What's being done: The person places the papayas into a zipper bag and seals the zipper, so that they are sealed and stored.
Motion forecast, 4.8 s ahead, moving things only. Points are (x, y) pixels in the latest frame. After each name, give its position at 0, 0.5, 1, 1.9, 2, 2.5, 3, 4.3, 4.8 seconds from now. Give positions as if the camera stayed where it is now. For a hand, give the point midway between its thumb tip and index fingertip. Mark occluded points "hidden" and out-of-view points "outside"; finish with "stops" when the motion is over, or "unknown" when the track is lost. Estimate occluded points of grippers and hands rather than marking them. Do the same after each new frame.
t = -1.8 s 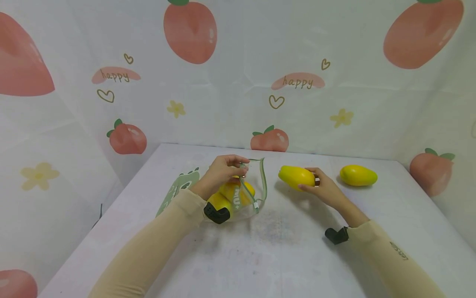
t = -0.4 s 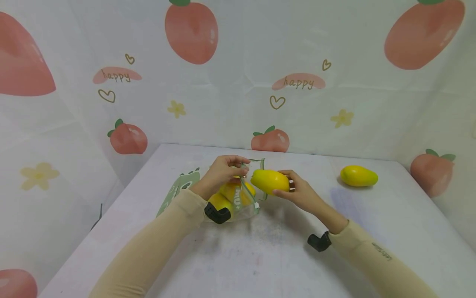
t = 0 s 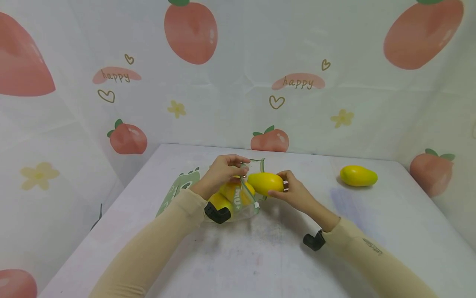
yellow papaya: (265, 184) (259, 180) (251, 180) stops
right hand: (271, 185) (265, 181) (260, 185) (265, 180) (266, 179) (281, 165) (313, 149) (366, 164) (363, 172)

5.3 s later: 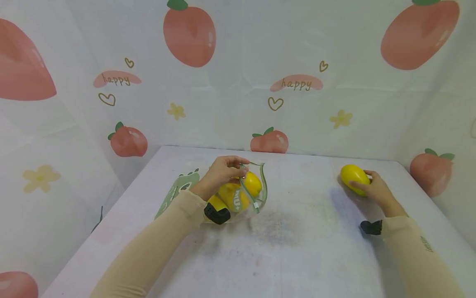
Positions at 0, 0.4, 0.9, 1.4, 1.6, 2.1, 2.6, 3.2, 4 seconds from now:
yellow papaya: (356, 180) (350, 178) (329, 169) (306, 168) (298, 170) (279, 180) (264, 189) (257, 186) (249, 183)
right hand: (360, 176) (353, 174) (330, 168) (305, 167) (296, 169) (276, 180) (264, 188) (264, 187) (257, 190)

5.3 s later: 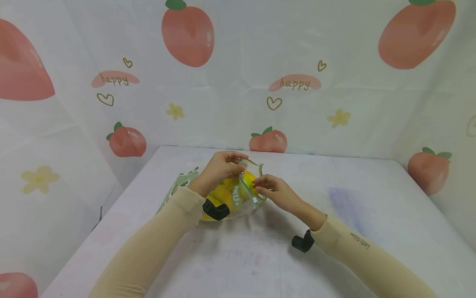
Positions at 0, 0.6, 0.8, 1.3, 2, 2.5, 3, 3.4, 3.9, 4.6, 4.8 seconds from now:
left hand: (245, 164) (245, 162) (245, 162) (244, 163) (243, 163) (244, 164) (244, 164) (234, 165) (241, 214) (246, 212) (247, 209)
right hand: (252, 187) (248, 186) (249, 186) (252, 185) (261, 199) (254, 206) stops

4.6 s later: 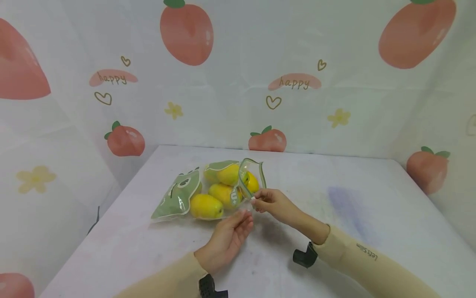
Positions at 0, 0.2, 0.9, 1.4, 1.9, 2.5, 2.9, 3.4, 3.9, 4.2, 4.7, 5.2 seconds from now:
clear zipper bag with green dinosaur print: (212, 191) (212, 192) (211, 193) (211, 192) (212, 192) (219, 201) (222, 203) (223, 205) (224, 202) (224, 205) (238, 206) (262, 205)
yellow papaya: (229, 175) (229, 175) (229, 175) (229, 175) (226, 174) (229, 184) (232, 186) (234, 188) (234, 188) (234, 188) (248, 189) (273, 190)
yellow papaya: (249, 183) (249, 183) (249, 183) (249, 183) (245, 179) (251, 185) (255, 188) (257, 189) (257, 189) (257, 189) (271, 191) (295, 191)
left hand: (246, 212) (246, 209) (249, 214) (246, 216) (249, 218) (256, 238) (258, 244) (272, 270) (242, 228) (212, 187) (189, 175) (185, 180)
right hand: (250, 205) (250, 205) (250, 201) (248, 195) (250, 187) (262, 170) (266, 169) (267, 170) (268, 177) (268, 188) (282, 189) (307, 190)

